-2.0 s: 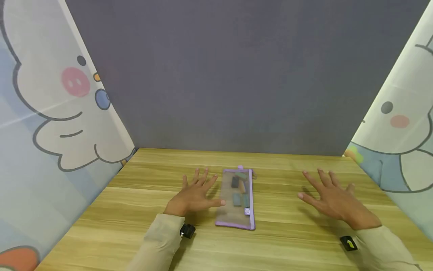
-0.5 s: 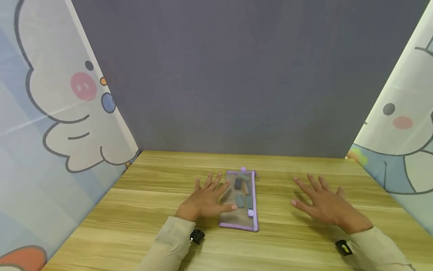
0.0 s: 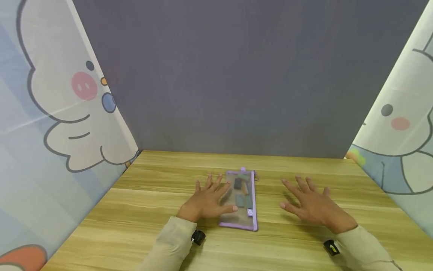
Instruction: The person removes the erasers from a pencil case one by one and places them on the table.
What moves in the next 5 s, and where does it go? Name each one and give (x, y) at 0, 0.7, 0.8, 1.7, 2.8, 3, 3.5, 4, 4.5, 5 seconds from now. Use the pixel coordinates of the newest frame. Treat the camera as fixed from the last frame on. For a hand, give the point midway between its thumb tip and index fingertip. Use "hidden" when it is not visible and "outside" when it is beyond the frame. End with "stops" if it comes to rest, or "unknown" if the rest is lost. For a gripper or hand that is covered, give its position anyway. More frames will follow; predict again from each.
left hand: (234, 197) (237, 198) (237, 197) (240, 202) (237, 210) (236, 211) (237, 202) stops
right hand: (286, 195) (281, 197) (279, 196) (274, 195) (265, 191) (263, 192) (261, 191) (259, 193) stops

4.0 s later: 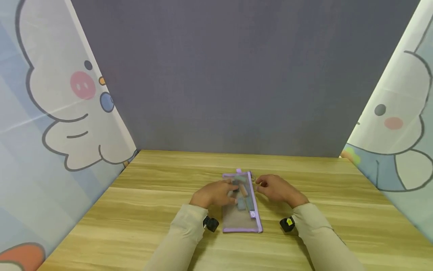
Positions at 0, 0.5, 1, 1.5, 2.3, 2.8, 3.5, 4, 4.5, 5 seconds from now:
left hand: (238, 198) (239, 200) (238, 200) (239, 198) (243, 189) (246, 189) stops

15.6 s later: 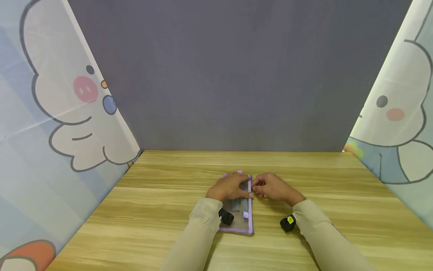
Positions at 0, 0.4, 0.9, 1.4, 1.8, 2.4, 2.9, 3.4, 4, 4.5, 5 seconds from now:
right hand: (254, 191) (254, 190) (253, 191) (252, 192) (252, 192) (252, 196) (253, 200) (253, 198) (255, 200) (257, 206) (256, 208)

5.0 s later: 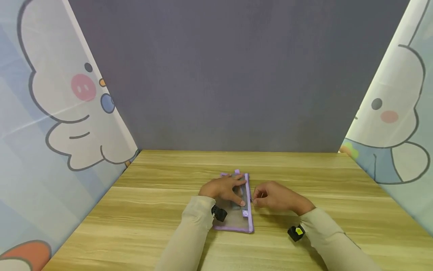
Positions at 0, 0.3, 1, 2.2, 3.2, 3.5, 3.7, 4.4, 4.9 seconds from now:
right hand: (255, 208) (255, 205) (254, 204) (258, 212) (261, 228) (262, 232) (263, 234) (265, 238) (266, 236)

